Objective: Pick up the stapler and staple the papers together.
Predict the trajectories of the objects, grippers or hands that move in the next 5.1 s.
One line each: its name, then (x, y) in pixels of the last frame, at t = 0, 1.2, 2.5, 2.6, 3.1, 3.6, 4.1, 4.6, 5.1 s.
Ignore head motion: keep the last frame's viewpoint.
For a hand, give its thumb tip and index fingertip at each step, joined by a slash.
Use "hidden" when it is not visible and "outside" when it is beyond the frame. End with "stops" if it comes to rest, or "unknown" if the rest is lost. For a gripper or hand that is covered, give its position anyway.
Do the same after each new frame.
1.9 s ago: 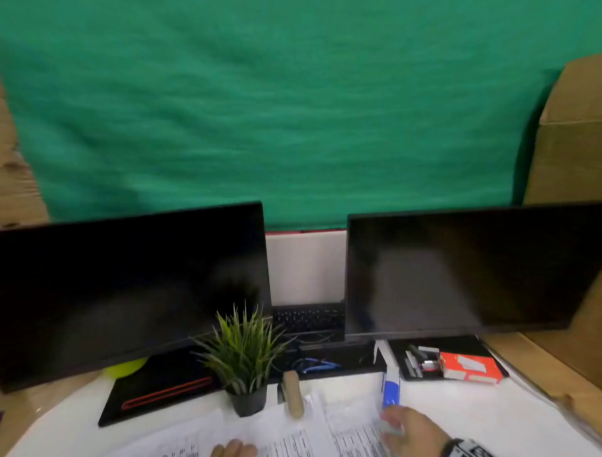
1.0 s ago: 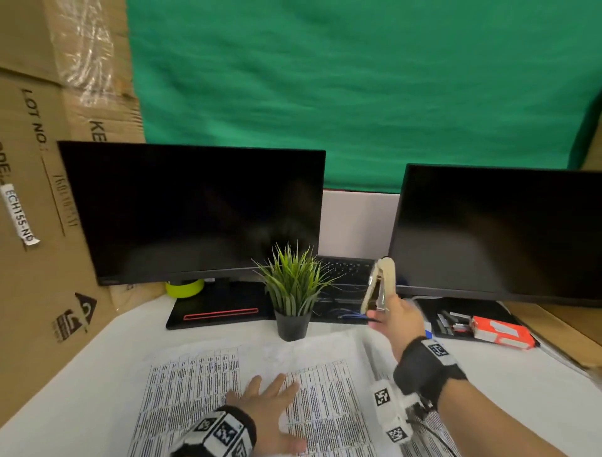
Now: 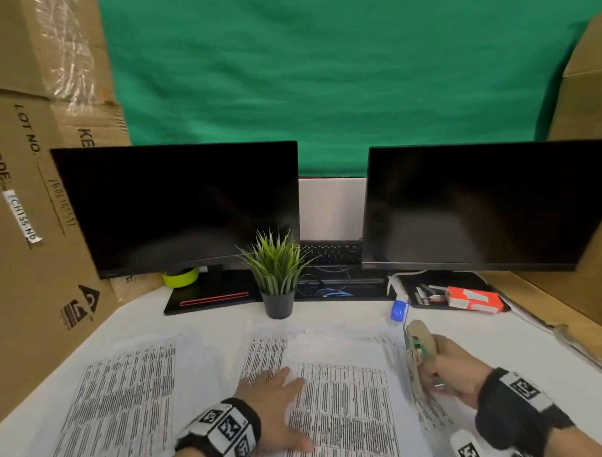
beige metal stapler: (420, 356) (393, 354) (468, 407) (448, 390) (426, 371) (441, 357) (449, 394) (430, 364) (442, 383)
printed paper stack: (343, 405) (297, 379) (262, 405) stops
left hand: (314, 446)/(305, 375) (252, 338)/(262, 341) outside/(419, 374) outside/(418, 374) outside/(420, 375) outside/(408, 392) outside/(419, 379) outside/(419, 384) outside/(419, 384)
right hand: (428, 377)/(414, 354) (398, 372)/(396, 365) (475, 400)/(465, 384) (456, 390)/(449, 380) (440, 371)/(430, 355) (443, 351)/(440, 339) (457, 394)/(447, 376) (439, 359)/(437, 350) (452, 383)/(448, 373)

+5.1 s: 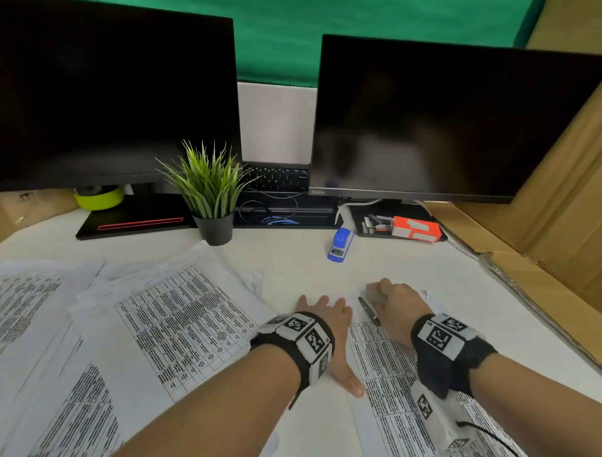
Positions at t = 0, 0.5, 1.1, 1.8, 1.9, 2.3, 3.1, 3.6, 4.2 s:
beige metal stapler: (373, 302) (388, 304) (382, 281) (376, 297) (381, 289) (394, 325) (372, 302) (380, 311) (369, 292)
left hand: (356, 389)/(350, 303) (358, 389)/(350, 303) (357, 390)/(350, 303) (357, 391)/(365, 311) (357, 393)/(367, 313) (376, 393)/(357, 311) (371, 394)/(360, 308) (368, 394)/(359, 307) (374, 389)/(356, 305)
right hand: (380, 302)/(379, 293) (394, 297)/(394, 295) (385, 270)/(388, 275) (383, 299)/(383, 288) (387, 287)/(389, 284) (402, 325)/(397, 320) (380, 302)/(376, 289) (387, 312)/(389, 302) (365, 287)/(377, 282)

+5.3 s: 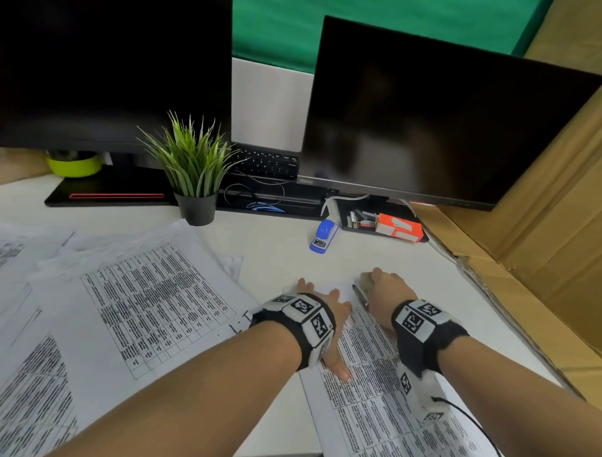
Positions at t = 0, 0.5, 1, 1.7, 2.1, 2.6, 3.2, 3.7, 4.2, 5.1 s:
beige metal stapler: (363, 289) (356, 282) (382, 281) (382, 276) (382, 290) (404, 277) (413, 322) (408, 332) (402, 336) (402, 325)
printed paper set: (376, 382) (376, 382) (376, 382) (376, 382) (376, 382) (376, 382) (376, 382) (371, 380) (356, 385) (340, 364)
left hand: (342, 376)/(347, 298) (345, 370)/(343, 297) (344, 369)/(342, 295) (342, 369)/(343, 296) (342, 371)/(343, 295) (338, 370)/(347, 295) (319, 355)/(288, 311) (325, 340)/(298, 301) (322, 354)/(308, 302) (316, 313)/(305, 269)
right hand: (370, 295)/(370, 281) (361, 288)/(362, 274) (388, 275)/(386, 274) (387, 269)/(386, 268) (391, 292)/(388, 283) (406, 266)/(403, 273) (413, 320)/(412, 300) (410, 332)/(412, 305) (404, 337)/(402, 321) (413, 339)/(402, 309)

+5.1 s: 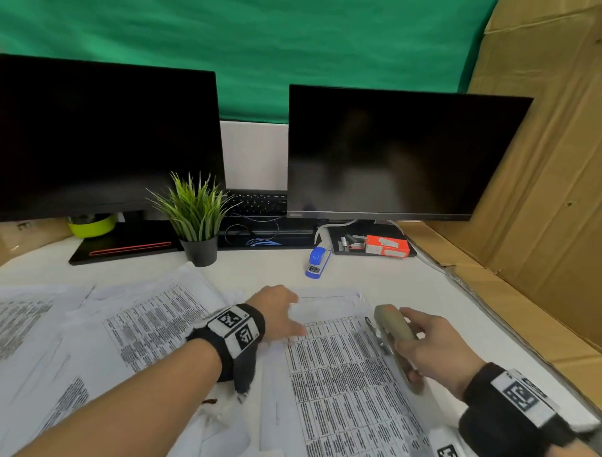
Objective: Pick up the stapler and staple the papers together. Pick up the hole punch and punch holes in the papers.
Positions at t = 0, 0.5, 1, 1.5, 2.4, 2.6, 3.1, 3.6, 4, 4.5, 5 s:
beige metal stapler: (392, 335) (249, 308) (55, 342) (10, 411) (202, 344) (310, 338) (383, 306) (443, 280) stops
blue and white stapler: (317, 262) (317, 262) (317, 262) (317, 262) (317, 262) (317, 262) (317, 262) (317, 258) (383, 297) (419, 282) (502, 144)
printed paper set: (343, 382) (338, 331) (338, 331) (338, 331) (338, 331) (338, 331) (338, 331) (332, 338) (329, 335) (338, 271) (346, 308)
left hand: (310, 331)/(298, 293) (239, 333)/(238, 305) (43, 365)/(56, 338) outside outside (103, 343)/(99, 354) (292, 341)/(274, 304) (290, 344)/(282, 313) (282, 313)/(282, 296) (280, 226)/(268, 205) (287, 246)/(301, 226)
right hand: (399, 345)/(388, 319) (248, 337)/(233, 308) (35, 379)/(19, 332) outside (197, 364)/(185, 352) (300, 333)/(300, 336) (398, 274)/(405, 264) (317, 243)/(317, 245) (370, 310)/(357, 292) (406, 309)/(381, 276) (465, 122)/(446, 138)

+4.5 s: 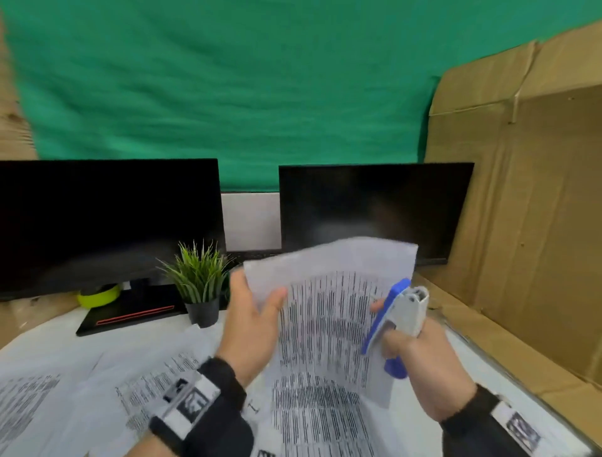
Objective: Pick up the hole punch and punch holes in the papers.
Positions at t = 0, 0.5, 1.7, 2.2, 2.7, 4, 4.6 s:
blue and white stapler: (397, 325) (428, 222) (482, 359) (365, 352) (361, 354) (376, 314) (365, 308)
printed paper set: (329, 320) (339, 354) (437, 400) (475, 379) stops
printed paper set: (320, 419) (320, 419) (320, 419) (320, 419) (317, 374) (294, 324) (306, 291)
left hand: (279, 286)/(269, 270) (285, 302)/(296, 284) (306, 383)/(300, 375) (290, 355)/(263, 343) (287, 347)/(260, 347) (309, 288)/(320, 262) (265, 283)/(265, 285)
right hand: (388, 349)/(367, 322) (396, 212)/(394, 214) (461, 333)/(471, 355) (353, 340)/(353, 353) (345, 348)/(348, 356) (366, 310)/(353, 296) (343, 301)/(350, 285)

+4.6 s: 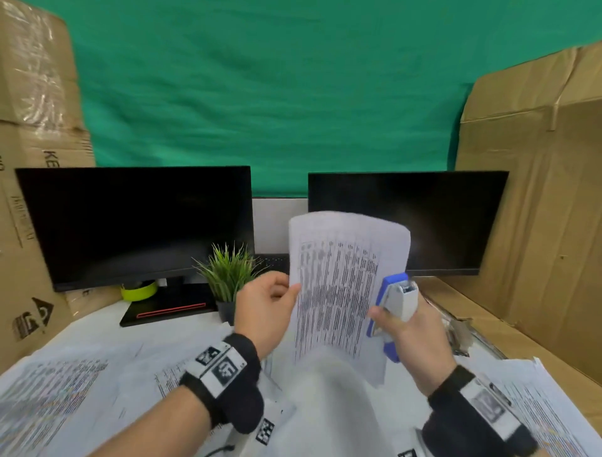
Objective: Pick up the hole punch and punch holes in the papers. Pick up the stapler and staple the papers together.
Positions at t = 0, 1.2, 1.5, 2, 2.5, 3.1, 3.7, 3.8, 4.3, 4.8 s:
beige metal stapler: (459, 335) (459, 335) (459, 335) (459, 335) (459, 335) (459, 335) (459, 335) (459, 335) (436, 295) (373, 300)
blue and white stapler: (394, 313) (445, 251) (397, 231) (401, 259) (478, 321) (474, 344) (383, 349) stops
printed paper stack: (174, 372) (174, 372) (174, 372) (174, 372) (174, 372) (198, 373) (191, 368) (192, 367) (228, 355) (174, 426)
printed paper set: (343, 292) (356, 341) (374, 346) (362, 375) (368, 374) (462, 397) (423, 376) stops
paper set marked IT: hidden hidden hidden hidden hidden (271, 406) (271, 406) (271, 406) (271, 406) (350, 419)
left hand: (297, 284)/(297, 286) (312, 304)/(320, 294) (328, 306)/(338, 293) (315, 333)/(327, 325) (310, 335)/(320, 331) (279, 425)/(262, 398) (246, 385)/(248, 388) (257, 377)/(252, 382) (297, 335)/(294, 347) (326, 426)/(307, 384)
right hand: (372, 305)/(378, 290) (434, 235)/(427, 232) (380, 202)/(390, 225) (399, 220)/(394, 238) (472, 274)/(461, 297) (451, 322)/(473, 356) (371, 317)/(382, 321) (402, 318)/(415, 315) (438, 296)/(450, 304) (378, 293)/(376, 296)

